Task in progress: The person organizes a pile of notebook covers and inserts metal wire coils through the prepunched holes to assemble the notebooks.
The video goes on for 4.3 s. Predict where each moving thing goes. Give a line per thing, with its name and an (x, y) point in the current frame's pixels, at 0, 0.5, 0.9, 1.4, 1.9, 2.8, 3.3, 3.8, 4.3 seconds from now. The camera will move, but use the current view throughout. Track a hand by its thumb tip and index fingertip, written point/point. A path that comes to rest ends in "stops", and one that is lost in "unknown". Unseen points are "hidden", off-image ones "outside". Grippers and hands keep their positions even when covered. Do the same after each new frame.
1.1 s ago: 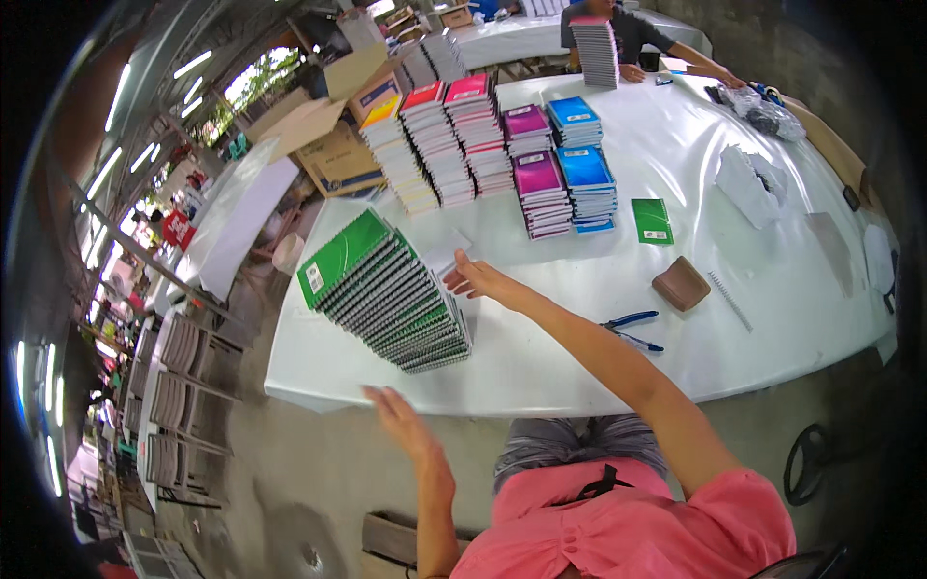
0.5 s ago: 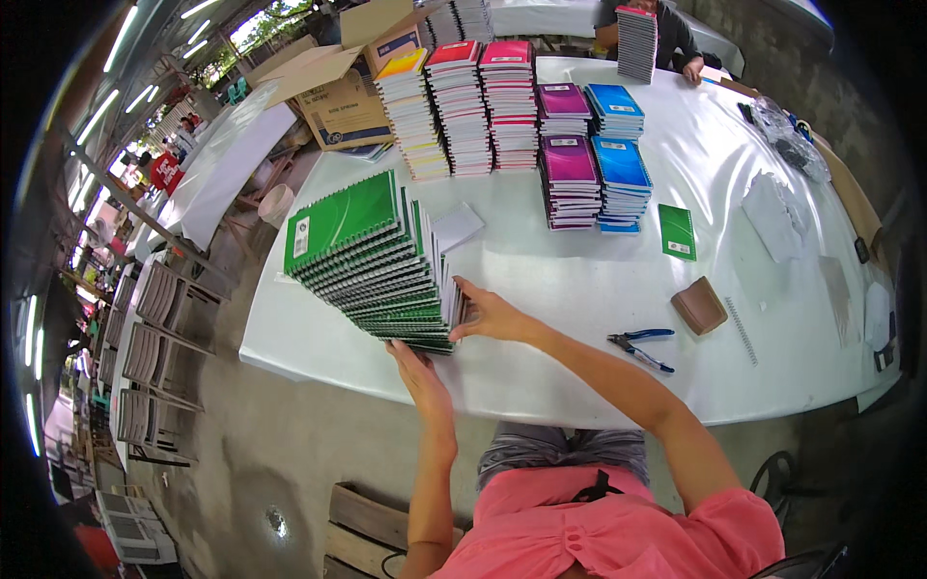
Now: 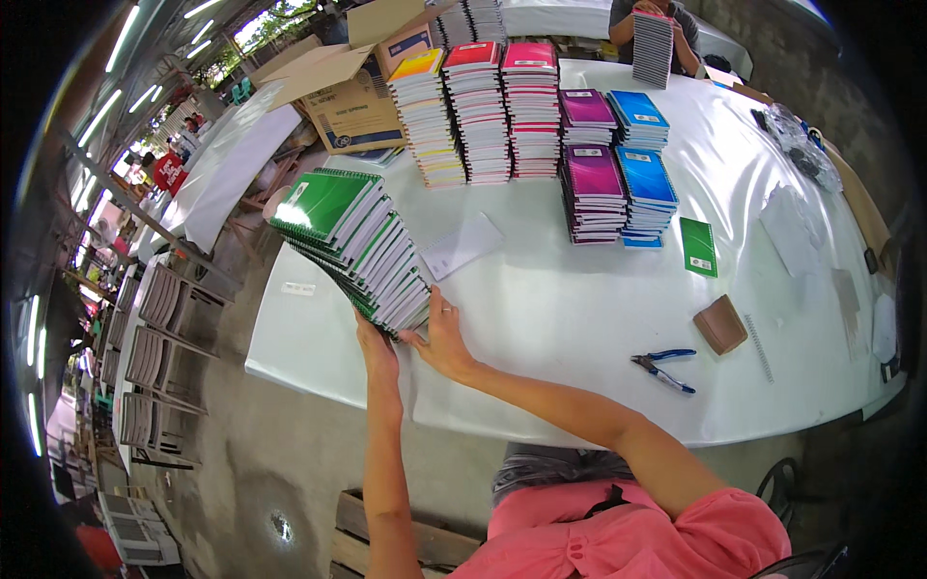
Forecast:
stack of green spiral notebooks: (356, 253) (348, 209) (357, 170) (370, 141) (383, 125) (385, 133) stops
white punched paper sheet: (461, 246) (461, 246) (461, 246) (461, 246) (461, 246) (510, 279) (677, 294) (781, 306) (781, 306)
paired purple and blue notebook stacks: (620, 193) (620, 193) (620, 193) (620, 193) (620, 193) (620, 193) (620, 193) (619, 190) (581, 208)
left hand: (354, 300)/(371, 287) (343, 244)/(355, 236) (349, 207)/(364, 202) (361, 176)/(374, 172) (378, 161)/(392, 156) (462, 269)/(449, 246) (552, 282)/(537, 251) (529, 187)/(540, 187) (509, 212)/(527, 207)
right hand: (398, 339)/(435, 287) (382, 294)/(406, 249) (378, 254)/(407, 218) (383, 221)/(413, 188) (409, 209)/(431, 178) (519, 289)/(518, 265) (786, 299)/(790, 288) (684, 182)/(656, 195) (639, 194)/(607, 206)

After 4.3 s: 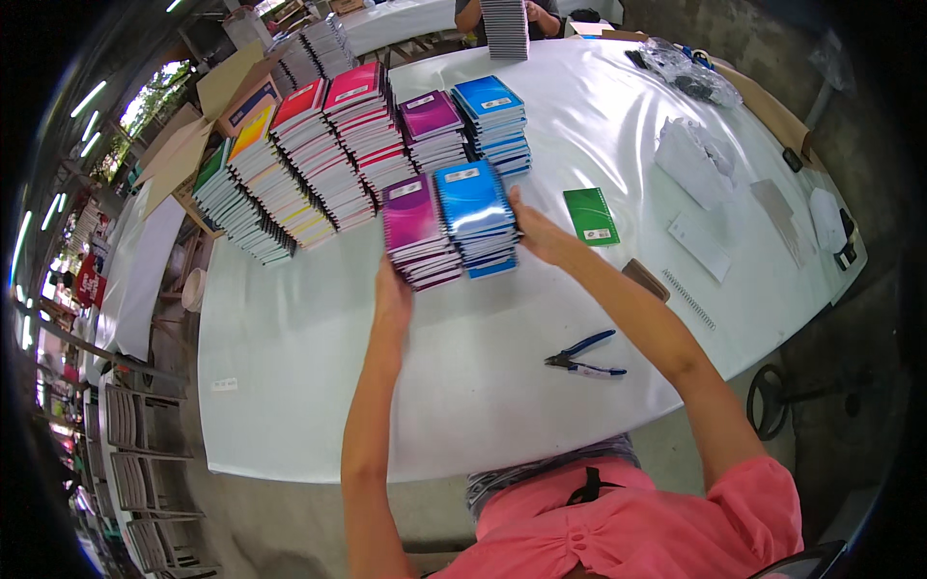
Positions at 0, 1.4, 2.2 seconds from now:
paired purple and blue notebook stacks: (450, 223) (395, 229) (395, 229)
brown wallet: (647, 281) (760, 262) (768, 266)
blue-handled pliers: (582, 358) (680, 341) (706, 324)
left hand: (384, 248)/(402, 235) (651, 362)/(669, 327) (678, 349)/(695, 313)
right hand: (510, 185)/(484, 206) (746, 260)/(758, 251) (793, 235)/(794, 226)

